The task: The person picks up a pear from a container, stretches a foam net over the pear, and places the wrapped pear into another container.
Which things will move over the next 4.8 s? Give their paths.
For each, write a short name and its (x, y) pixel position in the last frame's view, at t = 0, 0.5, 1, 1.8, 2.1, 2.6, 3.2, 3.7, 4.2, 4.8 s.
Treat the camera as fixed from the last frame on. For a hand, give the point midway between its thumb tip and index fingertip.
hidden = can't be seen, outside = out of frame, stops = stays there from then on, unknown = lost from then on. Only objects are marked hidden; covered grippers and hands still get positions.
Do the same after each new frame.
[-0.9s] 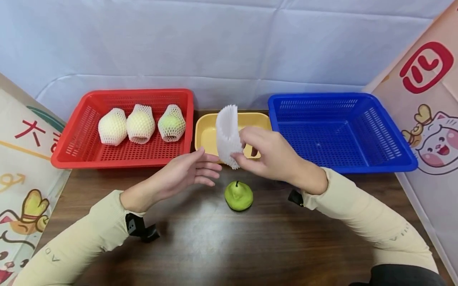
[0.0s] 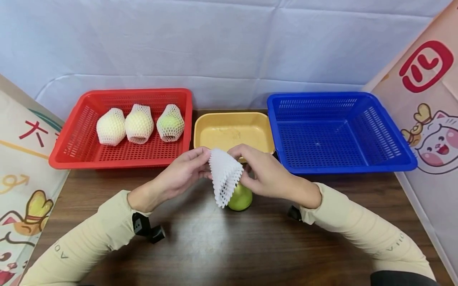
white foam net sleeve: (225, 176) (231, 188) (217, 184) (234, 181) (233, 182) (237, 189) stops
left hand: (217, 156) (222, 160) (222, 161) (222, 155) (225, 162) (229, 177) (230, 182) (229, 180) (235, 189) (243, 194)
right hand: (239, 165) (232, 158) (241, 157) (245, 159) (247, 163) (250, 177) (251, 182) (252, 183) (251, 181) (248, 187)

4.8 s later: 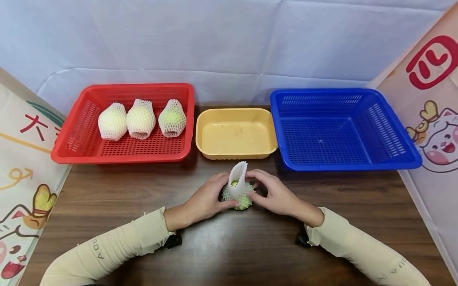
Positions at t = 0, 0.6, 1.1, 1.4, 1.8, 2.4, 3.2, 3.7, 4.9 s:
green pear: (239, 195) (239, 195) (241, 194) (241, 193) (241, 192) (242, 187) (240, 173) (239, 175) (226, 173)
white foam net sleeve: (238, 188) (239, 191) (240, 192) (241, 192) (240, 191) (241, 186) (239, 171) (237, 173) (225, 170)
left hand: (244, 191) (243, 194) (243, 197) (241, 196) (241, 195) (244, 191) (242, 172) (242, 174) (227, 169)
right hand: (250, 184) (248, 193) (249, 196) (248, 195) (248, 193) (249, 191) (250, 182) (249, 184) (283, 165)

